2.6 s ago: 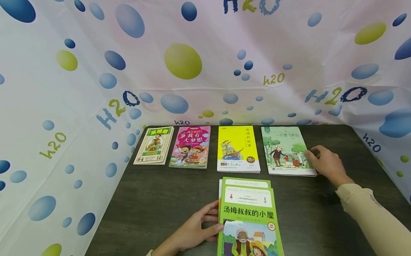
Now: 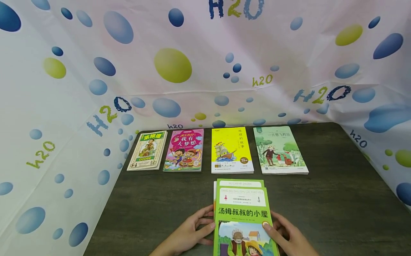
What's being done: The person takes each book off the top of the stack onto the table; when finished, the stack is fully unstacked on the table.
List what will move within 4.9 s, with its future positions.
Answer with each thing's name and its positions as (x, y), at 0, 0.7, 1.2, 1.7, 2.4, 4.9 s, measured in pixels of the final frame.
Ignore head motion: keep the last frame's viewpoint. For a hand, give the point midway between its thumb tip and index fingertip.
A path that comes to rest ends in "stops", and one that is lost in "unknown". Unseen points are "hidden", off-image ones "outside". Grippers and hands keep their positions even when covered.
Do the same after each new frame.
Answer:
green Uncle Tom's Cabin book: (245, 223) (245, 224) (252, 222) (259, 220) (281, 199) hidden
right hand: (267, 218) (264, 221) (271, 221) (280, 214) (301, 190) unknown

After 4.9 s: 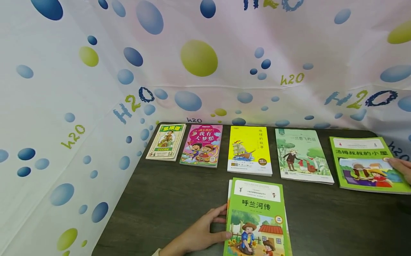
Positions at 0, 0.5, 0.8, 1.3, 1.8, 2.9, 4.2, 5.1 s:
green Hulan River book: (257, 218) (257, 218) (257, 218) (257, 218) (257, 218) (260, 228) (247, 226) (207, 211)
left hand: (230, 218) (230, 218) (230, 217) (231, 216) (231, 216) (231, 217) (225, 220) (188, 207)

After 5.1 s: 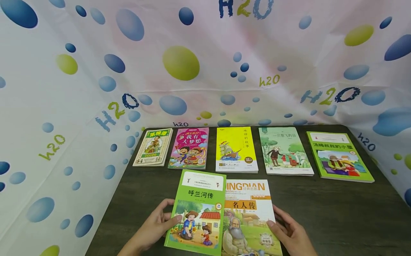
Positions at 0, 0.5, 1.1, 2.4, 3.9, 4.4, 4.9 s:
green Hulan River book: (198, 209) (160, 206) (135, 209) stops
left hand: (179, 210) (143, 208) (117, 213) (116, 217) (213, 208) (223, 215) (224, 217)

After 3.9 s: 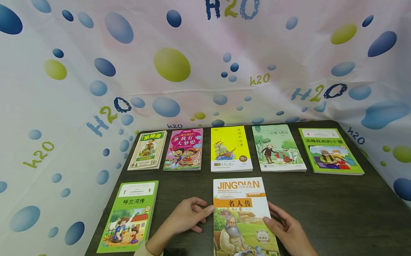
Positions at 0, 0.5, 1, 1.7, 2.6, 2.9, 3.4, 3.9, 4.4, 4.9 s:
white and orange JINGDIAN book: (243, 217) (243, 217) (243, 217) (236, 216) (219, 216) (205, 215) (183, 213) (179, 215) stops
left hand: (210, 208) (220, 215) (221, 217) (215, 217) (200, 212) (186, 209) (165, 207) (162, 210) (162, 212) (166, 213)

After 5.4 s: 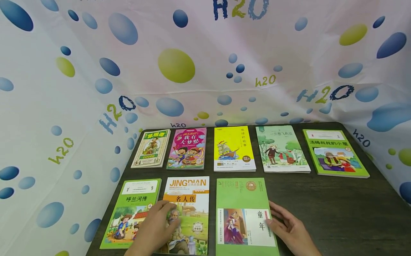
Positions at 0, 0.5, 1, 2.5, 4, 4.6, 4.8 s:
light green Childhood book: (245, 217) (245, 217) (245, 216) (247, 217) (268, 216) (291, 214) (299, 214)
left hand: (180, 215) (208, 209) (218, 209) (219, 211) (223, 216) stops
right hand: (267, 210) (266, 212) (265, 213) (270, 216) (290, 209) (315, 205) (322, 205)

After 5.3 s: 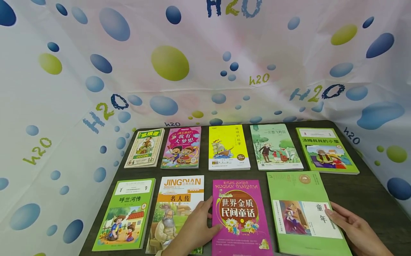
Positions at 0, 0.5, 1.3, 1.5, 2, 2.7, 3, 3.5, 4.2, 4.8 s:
right hand: (328, 205) (330, 206) (327, 209) (327, 209) (279, 202) (259, 212) (256, 214) stops

